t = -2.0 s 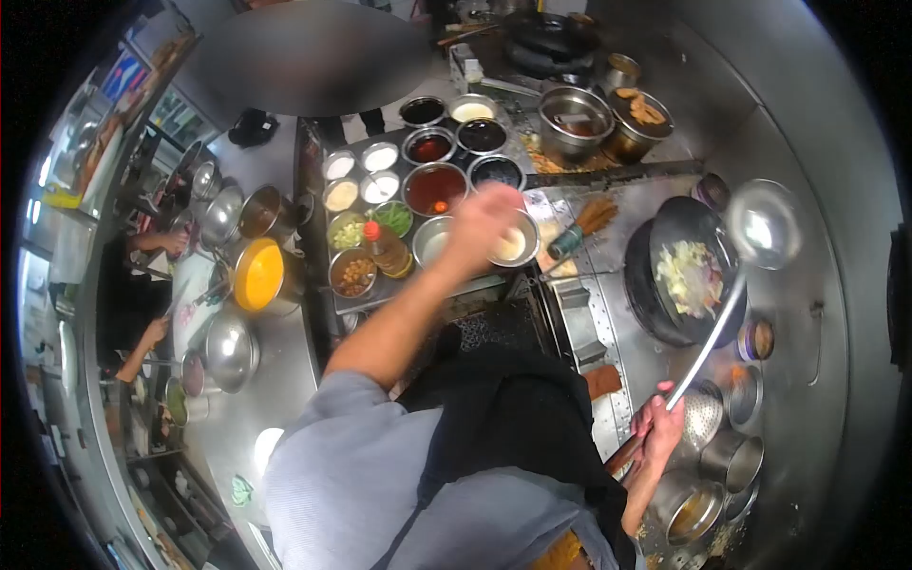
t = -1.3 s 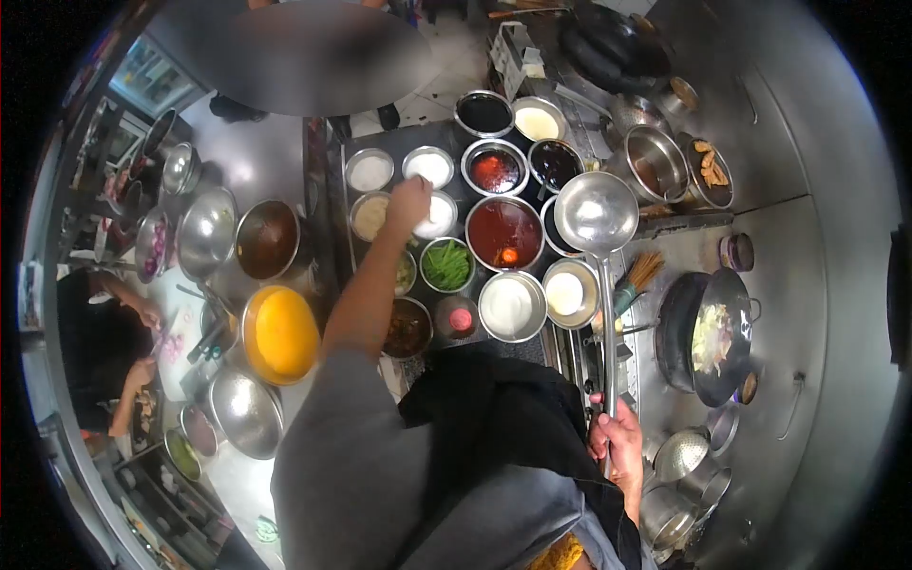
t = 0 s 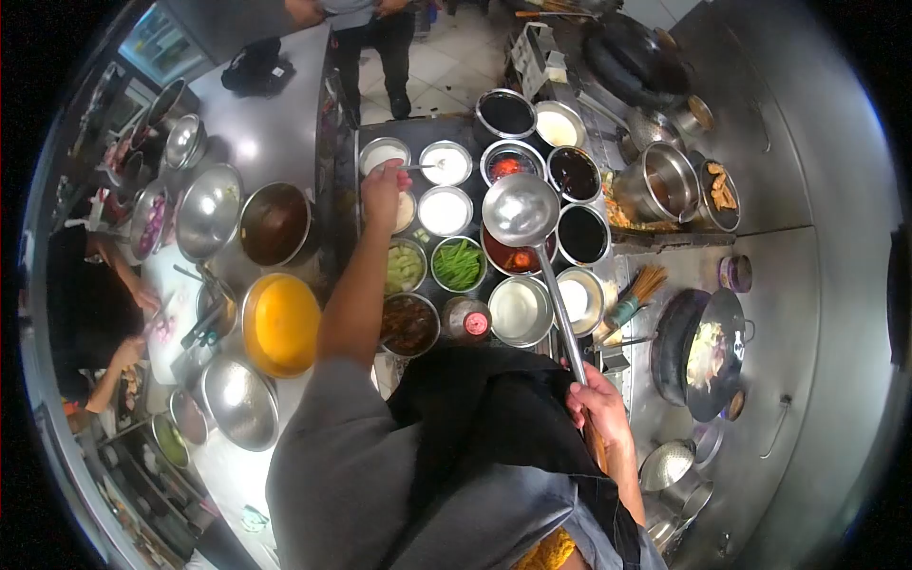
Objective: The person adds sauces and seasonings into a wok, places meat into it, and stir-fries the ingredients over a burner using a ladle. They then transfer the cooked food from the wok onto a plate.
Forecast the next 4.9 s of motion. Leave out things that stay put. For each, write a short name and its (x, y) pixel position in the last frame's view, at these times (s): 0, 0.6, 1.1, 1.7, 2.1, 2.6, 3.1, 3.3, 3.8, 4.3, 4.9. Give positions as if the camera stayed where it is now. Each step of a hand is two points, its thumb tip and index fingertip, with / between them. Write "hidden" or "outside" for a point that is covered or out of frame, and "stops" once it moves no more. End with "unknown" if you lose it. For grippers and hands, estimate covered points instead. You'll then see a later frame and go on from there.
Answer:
long steel ladle with wooden handle: (547, 271) (497, 276) (499, 272) (483, 273) (495, 278) (491, 280) (578, 288) (725, 358) (712, 408) (707, 398) (718, 408)
sauce bottle with red cap: (469, 319) (469, 319) (469, 319) (469, 319) (469, 319) (469, 319) (469, 319) (469, 319) (464, 316) (550, 396) (717, 348)
small metal seasoning spoon: (426, 167) (386, 163) (376, 170) (378, 219) (366, 220) (375, 222) hidden hidden hidden hidden hidden
left hand: (392, 160)/(401, 158) (375, 163)/(376, 159) (347, 171)/(352, 169) (367, 226)/(368, 221) (344, 223)/(349, 218) (346, 230)/(351, 224) (392, 246)/(389, 235) (417, 303)/(423, 280) (483, 320)/(449, 291) (564, 399)/(532, 373) (710, 358)/(721, 335)
right hand: (572, 382)/(564, 361) (545, 371)/(533, 349) (546, 367)/(534, 348) (533, 354)/(519, 336) (541, 362)/(527, 345) (534, 354)/(521, 339) (596, 401)/(587, 374) (664, 440)/(681, 415) (686, 426)/(701, 421) (689, 423)/(693, 412) (687, 444)/(696, 433)

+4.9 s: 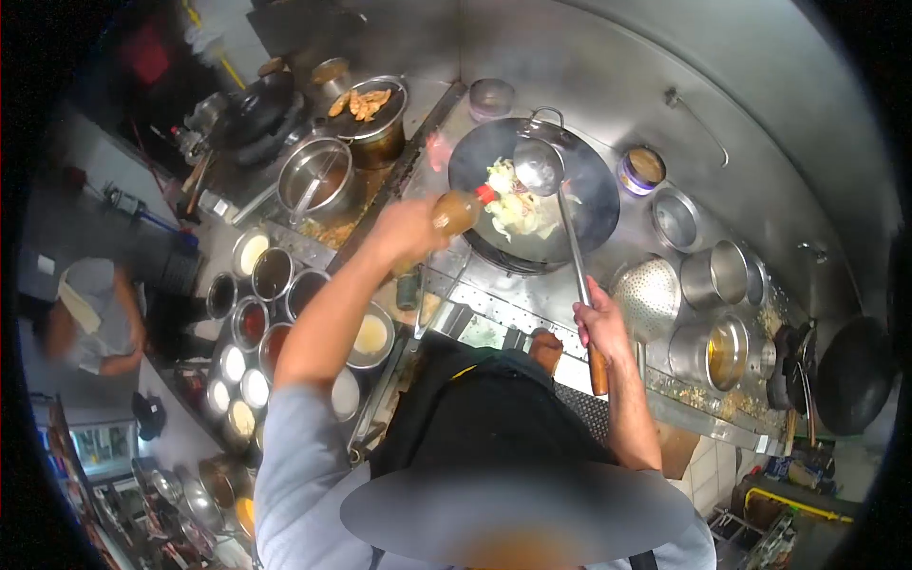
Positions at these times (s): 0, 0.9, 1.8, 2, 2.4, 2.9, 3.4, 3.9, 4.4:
long steel ladle with wooden handle: (567, 228) (570, 229) (587, 236) (537, 257) (344, 323) (313, 326) (306, 327) (310, 314) (305, 314)
sauce bottle with red cap: (445, 218) (420, 193) (361, 419) (332, 454) (313, 441) stops
left hand: (442, 239)/(432, 205) (434, 187)/(430, 179) (376, 419)/(341, 422) (346, 444)/(317, 454) (318, 460)/(295, 440) (264, 401)/(258, 386) (264, 366)/(262, 354) (274, 314)/(266, 303) (277, 311)/(275, 298)
right hand: (575, 304)/(586, 273) (580, 289)/(585, 258) (609, 301)/(612, 270) (577, 333)/(574, 298) (407, 380)/(401, 343) (358, 378)/(353, 345) (343, 383)/(349, 350) stops

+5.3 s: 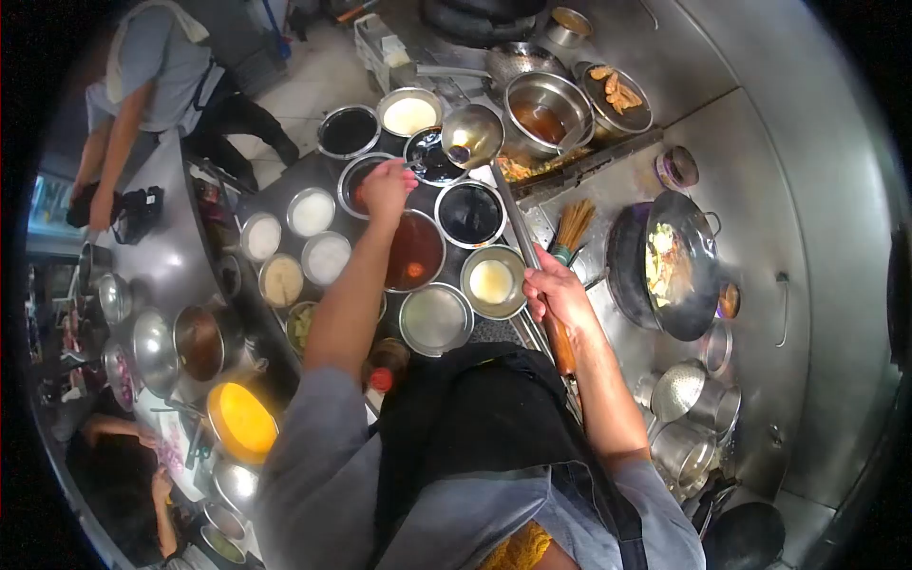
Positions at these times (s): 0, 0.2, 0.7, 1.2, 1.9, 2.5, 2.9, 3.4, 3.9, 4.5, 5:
long steel ladle with wooden handle: (506, 197) (499, 203) (636, 302) (692, 315) (707, 323) (553, 296) (521, 283) (530, 293) (529, 293) (537, 290) (548, 293)
small metal sauce spoon: (418, 162) (432, 158) (442, 181) (519, 212) hidden hidden hidden hidden hidden hidden hidden
left hand: (397, 158)/(404, 157) (407, 156)/(414, 154) (435, 197)/(438, 181) (511, 220)/(517, 205) (608, 381)/(615, 373) (519, 404)/(529, 396) (475, 397)/(485, 388) (485, 392)/(496, 382) (493, 396)/(503, 386) (501, 397)/(512, 387) (513, 397)/(522, 388)
right hand: (528, 269)/(526, 241) (524, 273)/(520, 246) (641, 387)/(639, 364) (675, 348)/(688, 332) (677, 366)/(693, 349) (564, 377)/(563, 342) (535, 360)/(538, 323) (546, 367)/(543, 330) (538, 360)/(536, 323) (547, 361)/(544, 325) (560, 361)/(555, 327)

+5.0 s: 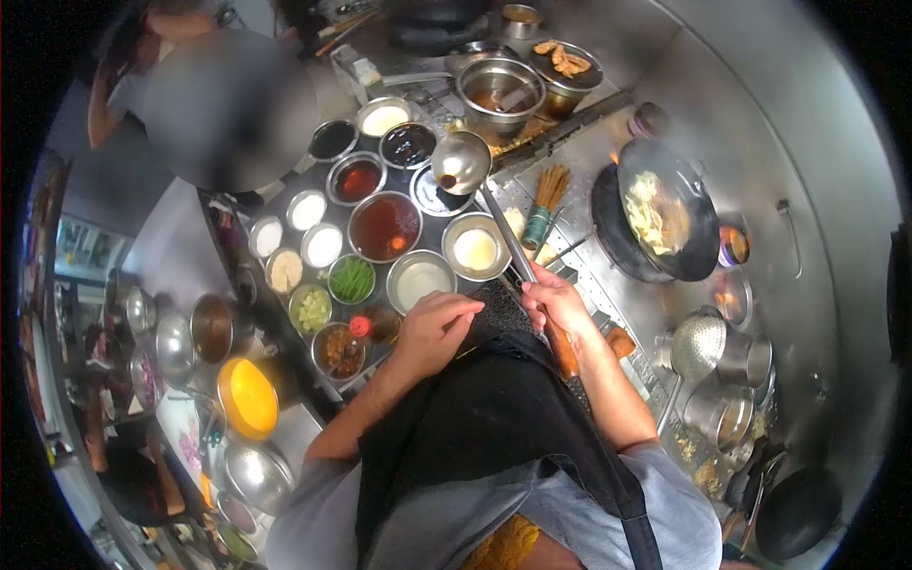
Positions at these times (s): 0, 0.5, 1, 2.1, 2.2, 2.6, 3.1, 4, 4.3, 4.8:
long steel ladle with wooden handle: (500, 221) (683, 254) (691, 260) (304, 187) (302, 186) (305, 188) (304, 197) (403, 134) (593, 166) (660, 201)
round mesh strainer: (566, 66) (566, 66) (566, 66) (566, 66) (566, 66) (566, 66) (563, 68) (641, 99) (698, 199) (755, 213)
fried meat pieces: (564, 58) (564, 58) (564, 58) (564, 58) (564, 58) (564, 58) (563, 60) (634, 89) (693, 191) (682, 221)
left hand: (469, 312)/(477, 302) (554, 308)/(561, 301) (607, 322)/(615, 317) (316, 255)/(315, 237) (314, 251)/(316, 244) (316, 245)/(317, 244) (313, 243)/(315, 233) (372, 232)/(376, 217) (531, 247)/(541, 221) (626, 253)/(625, 226)
right hand: (525, 284)/(518, 257) (671, 307)/(675, 286) (680, 292)/(686, 278) (541, 304)/(542, 288) (543, 287)/(544, 273) (538, 200)/(541, 189) (536, 91)/(525, 107) (635, 196)/(628, 190) (681, 307)/(676, 302) (716, 333)/(719, 329)

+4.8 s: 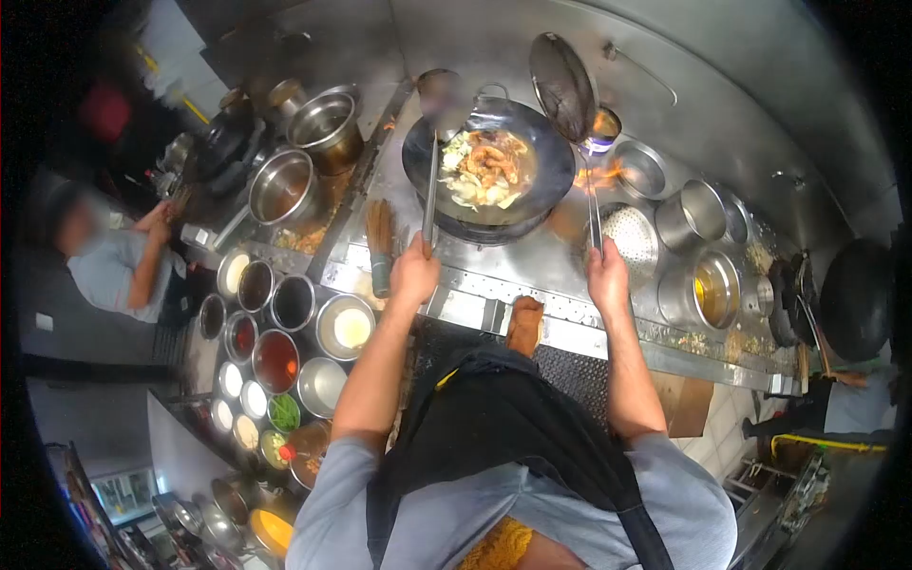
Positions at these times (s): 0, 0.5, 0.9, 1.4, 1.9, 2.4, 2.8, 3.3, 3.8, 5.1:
long steel ladle with wooden handle: (432, 178) (445, 220) (425, 195) (427, 197) (429, 193) (440, 204) (431, 188) (444, 231) (435, 224) (451, 195)
round mesh strainer: (563, 87) (407, 81) (330, 112) (320, 114) stops
left hand: (432, 253)/(419, 228) (426, 300)/(419, 267) (396, 298)/(394, 269) (366, 284)/(372, 255) (370, 257)/(381, 231) (382, 290)/(388, 256) (402, 254)/(403, 225) (349, 310)/(360, 276) (358, 307)/(369, 274) (363, 254)/(381, 229)
right hand: (593, 247)/(595, 239) (446, 197)/(437, 192) (331, 170)/(326, 172) (345, 217)/(347, 182) (473, 227)/(483, 227) (476, 230)/(475, 229) (469, 226)/(474, 228) (474, 240)/(481, 242) (475, 251)/(482, 254) (518, 320)/(538, 302)

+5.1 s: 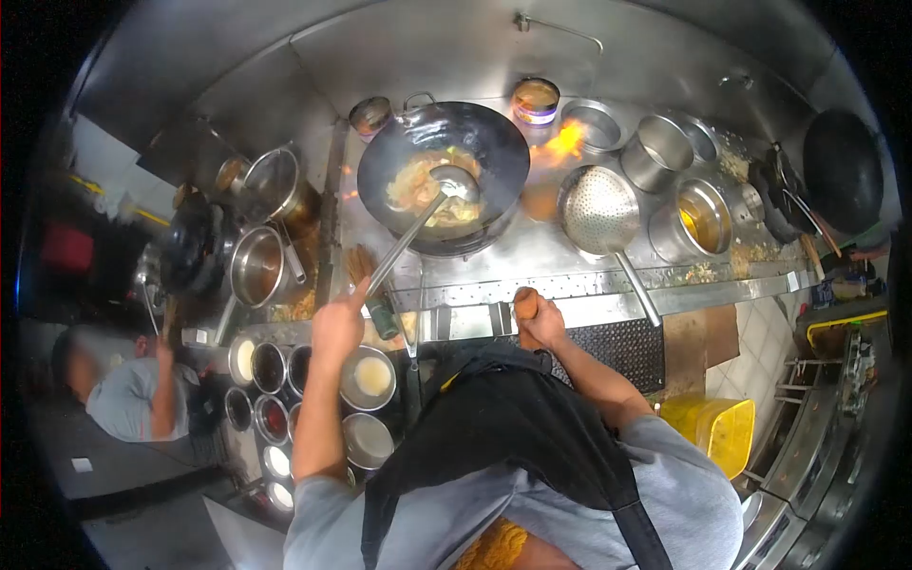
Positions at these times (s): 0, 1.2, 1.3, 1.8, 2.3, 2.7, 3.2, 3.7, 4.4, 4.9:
long steel ladle with wooden handle: (418, 224) (409, 240) (413, 250) (409, 255) (408, 252) (410, 252) (386, 228) (431, 202) (393, 224) (414, 195)
folded orange cloth: (527, 316) (476, 250) (477, 255) (480, 257) (482, 256) (474, 244) (552, 326) (565, 335) (546, 333) (575, 376)
left hand: (355, 309)/(363, 280) (365, 341)/(361, 307) (368, 348)/(365, 313) (367, 363)/(363, 326) (363, 373)/(358, 334) (384, 358)/(377, 323) (407, 307)/(383, 282) (406, 267)/(406, 237) (396, 326)/(379, 300) (407, 272)/(396, 246)
right hand: (525, 316)/(537, 292) (472, 231)/(464, 233) (476, 237)/(469, 238) (478, 241)/(469, 243) (481, 241)/(471, 243) (473, 229)/(462, 232) (548, 309)/(548, 308) (559, 319)/(557, 317) (543, 316)/(539, 319) (565, 369)/(567, 369)

